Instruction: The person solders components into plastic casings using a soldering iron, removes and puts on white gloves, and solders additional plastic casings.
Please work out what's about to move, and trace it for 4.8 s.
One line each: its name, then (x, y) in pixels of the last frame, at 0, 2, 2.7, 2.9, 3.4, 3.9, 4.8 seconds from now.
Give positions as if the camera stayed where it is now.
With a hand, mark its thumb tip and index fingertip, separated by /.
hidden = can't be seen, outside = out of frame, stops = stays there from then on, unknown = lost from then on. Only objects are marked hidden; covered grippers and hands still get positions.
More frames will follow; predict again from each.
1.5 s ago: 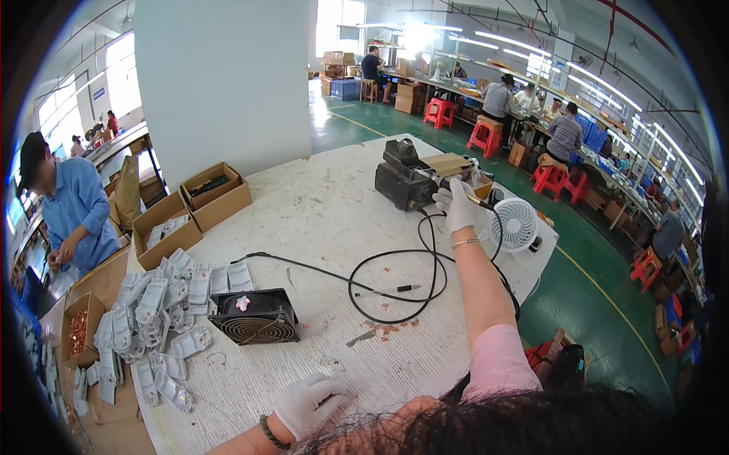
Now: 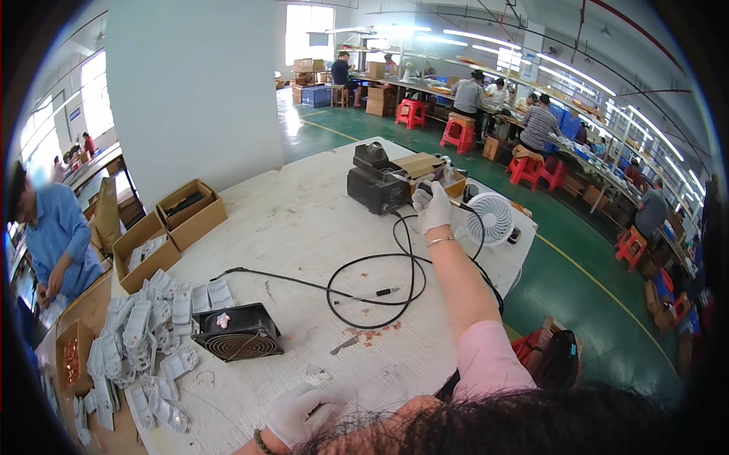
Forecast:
soldering iron with gold and black handle: (436, 195) (419, 178) (401, 177) (387, 189) (343, 346) (313, 339) (320, 334)
left hand: (333, 408)/(337, 402) (330, 408)/(334, 401) (344, 389)/(343, 380) (335, 385)/(331, 379) (175, 338)/(150, 316) (168, 329)/(149, 311) (225, 400)/(216, 385)
right hand: (435, 180)/(426, 180) (410, 171)/(405, 173) (405, 155)/(392, 159) (403, 178)/(381, 181) (335, 331)/(320, 338) (302, 328)/(290, 338) (309, 329)/(299, 337)

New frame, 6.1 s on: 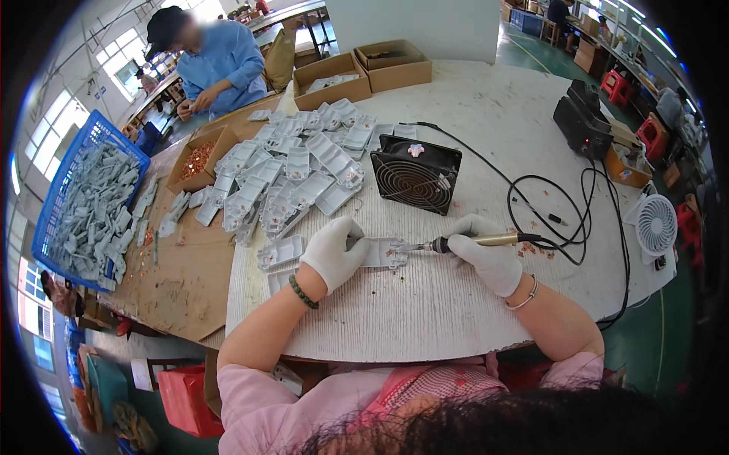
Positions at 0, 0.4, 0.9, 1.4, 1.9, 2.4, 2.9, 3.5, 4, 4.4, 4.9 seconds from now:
soldering iron with gold and black handle: (462, 242) (461, 244) (461, 244) (460, 247) (464, 242) (472, 227) (467, 233) (466, 238) (467, 238) (466, 240) (472, 234)
gray plastic casing: (377, 253) (374, 253) (373, 253) (371, 254) (369, 255) (391, 279) (391, 279) (391, 279) (391, 279) (391, 279) (409, 291)
gray plastic casing: (337, 196) (337, 196) (337, 196) (337, 196) (337, 196) (341, 198) (371, 240) (381, 246) (381, 246) (380, 246) (387, 260)
right hand: (452, 240)/(449, 239) (450, 242)/(447, 241) (450, 242)/(448, 240) (450, 249)/(445, 246) (455, 239)/(448, 238) (473, 214)/(453, 218) (460, 231)/(454, 226) (457, 235)/(453, 235) (458, 236)/(453, 235) (458, 238)/(453, 238) (466, 230)/(459, 230)

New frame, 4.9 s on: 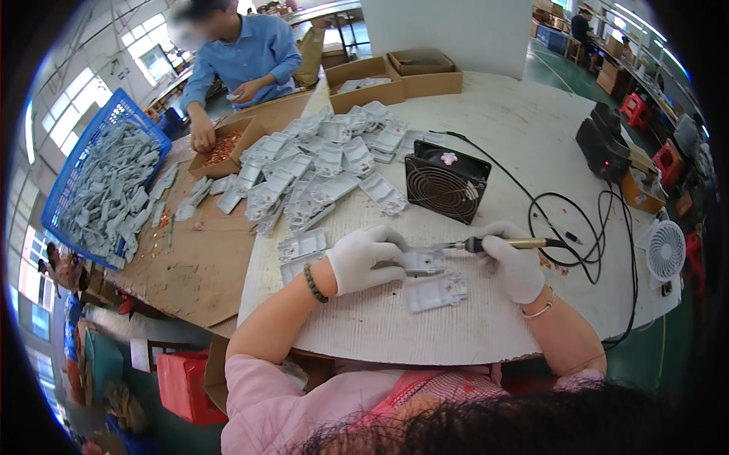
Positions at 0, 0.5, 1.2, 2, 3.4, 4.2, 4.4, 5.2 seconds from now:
gray plastic casing: (435, 292) (449, 312) stops
gray plastic casing: (415, 262) (431, 282) stops
gray plastic casing: (383, 193) (388, 214) (407, 241) (408, 242) (420, 257) stops
gray plastic casing: (335, 189) (335, 189) (335, 189) (335, 189) (335, 189) (373, 212) (377, 221) (393, 246)
left hand: (396, 268)/(397, 260) (376, 228)/(378, 213) (393, 257)/(396, 249) (394, 258)/(396, 250) (378, 230)/(378, 213) (368, 225)/(360, 220) (376, 232)/(366, 224) (378, 231)/(373, 229)

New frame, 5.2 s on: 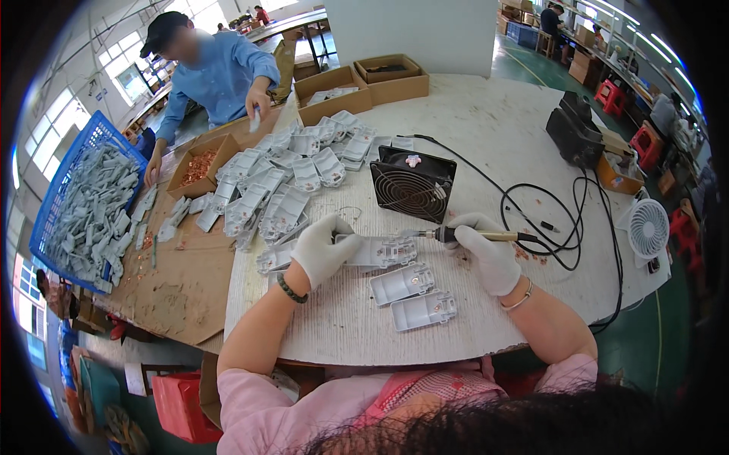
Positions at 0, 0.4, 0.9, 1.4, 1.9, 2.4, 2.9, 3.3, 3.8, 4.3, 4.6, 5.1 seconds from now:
soldering iron with gold and black handle: (467, 235) (462, 243) (458, 245) (457, 248) (465, 240) (465, 239) (465, 237) (467, 234) (459, 246) (456, 246) stops
gray plastic casing: (367, 251) (382, 253) stops
gray plastic casing: (284, 214) (284, 214) (284, 214) (284, 214) (284, 214) (288, 213) (309, 223) (327, 232) (369, 254) stops
left hand: (352, 238)/(348, 237) (362, 245)/(349, 246) (361, 245)/(350, 247) (362, 246)/(350, 247) (353, 240)/(347, 233) (290, 209)/(284, 198) (304, 218)/(312, 193) (320, 223)/(323, 200) (351, 244)/(342, 243) stops
right hand: (462, 231)/(452, 230) (453, 242)/(448, 241) (450, 244)/(444, 243) (449, 249)/(441, 246) (456, 236)/(448, 236) (458, 237)/(450, 237) (459, 232)/(449, 232) (462, 230)/(452, 229) (451, 244)/(444, 240) (447, 246)/(440, 243) stops

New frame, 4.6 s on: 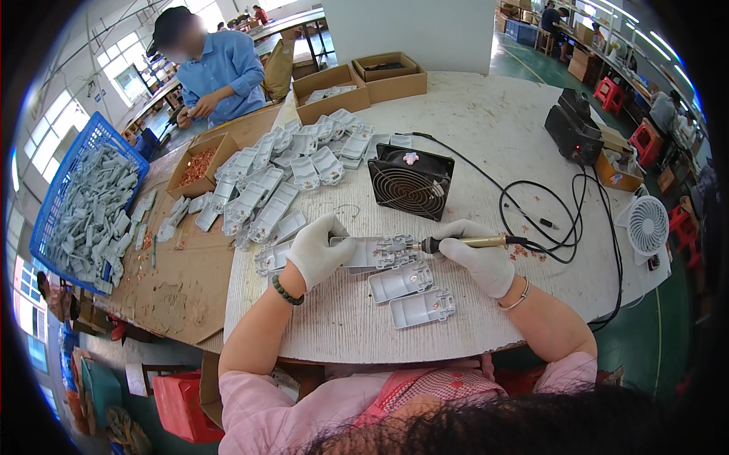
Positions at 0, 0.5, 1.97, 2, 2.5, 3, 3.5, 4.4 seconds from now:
soldering iron with gold and black handle: (453, 245) (451, 247) (463, 234) (463, 234) (465, 232) (468, 231) (455, 245) (450, 248)
gray plastic casing: hidden hidden (258, 209) (258, 209) (276, 209) (352, 251) (364, 254) (364, 254)
left hand: (349, 242)/(340, 242) (349, 242)/(341, 241) (293, 220)/(288, 213) (293, 221)/(289, 215) (276, 199)/(273, 188) (336, 234)/(334, 226) (347, 239)/(337, 243) (347, 239)/(336, 243)
right hand: (446, 245)/(438, 241) (444, 249)/(435, 245) (459, 231)/(447, 229) (459, 231)/(447, 230) (461, 230)/(450, 227) (463, 228)/(451, 226) (447, 245)/(438, 241) (444, 251)/(435, 247)

